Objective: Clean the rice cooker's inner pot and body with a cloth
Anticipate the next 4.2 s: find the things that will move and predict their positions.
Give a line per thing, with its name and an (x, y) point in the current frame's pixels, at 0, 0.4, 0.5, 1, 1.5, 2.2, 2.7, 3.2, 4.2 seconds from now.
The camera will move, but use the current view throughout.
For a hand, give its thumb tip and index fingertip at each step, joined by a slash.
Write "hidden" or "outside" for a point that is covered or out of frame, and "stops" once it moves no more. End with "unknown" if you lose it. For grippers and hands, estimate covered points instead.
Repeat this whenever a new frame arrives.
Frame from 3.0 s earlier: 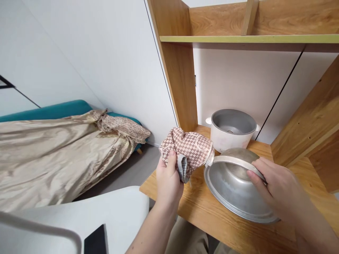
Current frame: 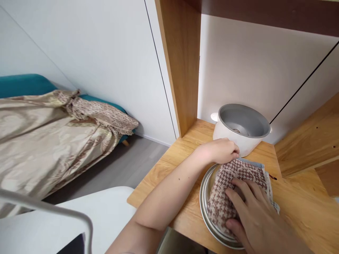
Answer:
brown and white houndstooth cloth: (239, 189) (240, 195) (240, 196) (236, 197) (234, 195) (233, 195) (232, 193) (229, 192) (229, 194)
left hand: (237, 156)/(238, 161) (240, 162)/(236, 162) (241, 165)/(236, 163) (241, 163)/(234, 165) (240, 160)/(233, 164) stops
right hand: (235, 211)/(225, 189) (223, 214)/(221, 178) (227, 213)/(221, 181) (221, 217)/(215, 182) (219, 222)/(211, 179) (220, 221)/(209, 184) (220, 223)/(208, 184) (219, 220)/(212, 178) (216, 230)/(208, 182)

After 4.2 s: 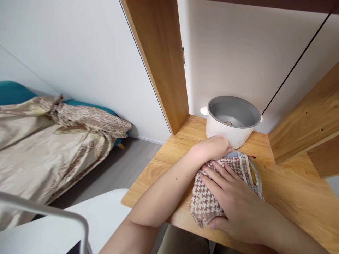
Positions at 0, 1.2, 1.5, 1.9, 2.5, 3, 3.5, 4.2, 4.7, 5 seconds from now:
left hand: (234, 151)/(227, 156) (233, 150)/(230, 156) (233, 149)/(229, 156) (232, 150)/(229, 156) (234, 151)/(230, 155) (234, 151)/(229, 156) (242, 147)/(225, 157) (241, 153)/(227, 158) stops
right hand: (209, 221)/(199, 176) (214, 225)/(202, 176) (214, 231)/(201, 177) (214, 226)/(201, 176) (212, 220)/(200, 177) (208, 220)/(200, 177) (206, 218)/(205, 170) (208, 216)/(202, 172) (214, 221)/(211, 165) (214, 213)/(214, 166)

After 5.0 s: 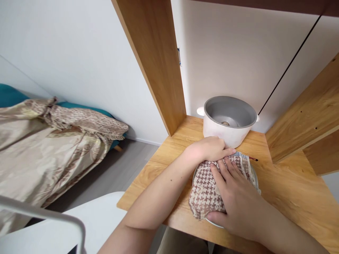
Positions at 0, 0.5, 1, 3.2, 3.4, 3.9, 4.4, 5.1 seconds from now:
right hand: (211, 214)/(211, 167) (210, 212)/(211, 164) (209, 215)/(210, 164) (209, 217)/(217, 165) (209, 215)/(218, 164) (212, 219)/(216, 163) (212, 222)/(216, 164) (213, 220)/(212, 167)

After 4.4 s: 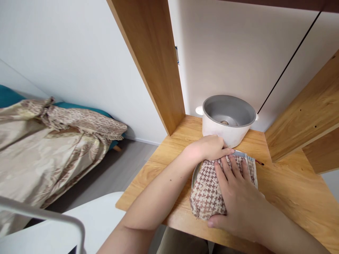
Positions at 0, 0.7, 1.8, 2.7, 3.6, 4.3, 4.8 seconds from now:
brown and white houndstooth cloth: (224, 188) (221, 187) (220, 186) (220, 186) (218, 186) stops
right hand: (211, 222)/(215, 164) (213, 220)/(211, 167) (210, 212)/(211, 167) (210, 217)/(211, 166) (211, 219)/(207, 164) (204, 217)/(207, 164) (204, 214)/(208, 163)

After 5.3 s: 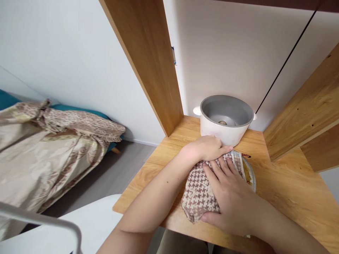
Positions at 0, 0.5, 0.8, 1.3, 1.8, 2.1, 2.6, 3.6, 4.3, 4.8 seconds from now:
brown and white houndstooth cloth: (213, 186) (212, 186) (213, 186) (213, 185) (213, 186) (214, 186) (215, 185) (219, 186) (222, 187) (223, 187)
right hand: (199, 219)/(203, 166) (198, 219)/(202, 168) (199, 211)/(203, 167) (201, 211)/(204, 165) (199, 216)/(203, 165) (197, 210)/(205, 166) (197, 211)/(206, 162) (201, 204)/(212, 162) (201, 202)/(215, 161) (207, 194)/(217, 159)

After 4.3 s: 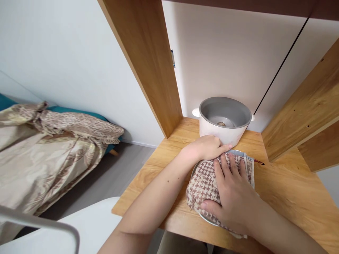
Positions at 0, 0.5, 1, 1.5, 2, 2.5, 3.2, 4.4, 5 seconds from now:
brown and white houndstooth cloth: (221, 188) (223, 187) (225, 183) (226, 180) (226, 182) (232, 190) (234, 187) (241, 184) (246, 181)
left hand: (234, 145)/(217, 157) (231, 147)/(219, 154) (230, 142)/(219, 148) (230, 142)/(216, 149) (232, 148)/(221, 150) (238, 155)/(225, 153) (240, 153)/(227, 151) (253, 162)/(240, 151) (255, 166)/(243, 149)
right hand: (200, 203)/(214, 162) (206, 195)/(216, 160) (208, 193)/(220, 156) (211, 185)/(221, 152) (215, 176)/(224, 152) (222, 165)/(223, 147) (226, 159)/(225, 151) (231, 160)/(226, 154) (228, 162)/(222, 154)

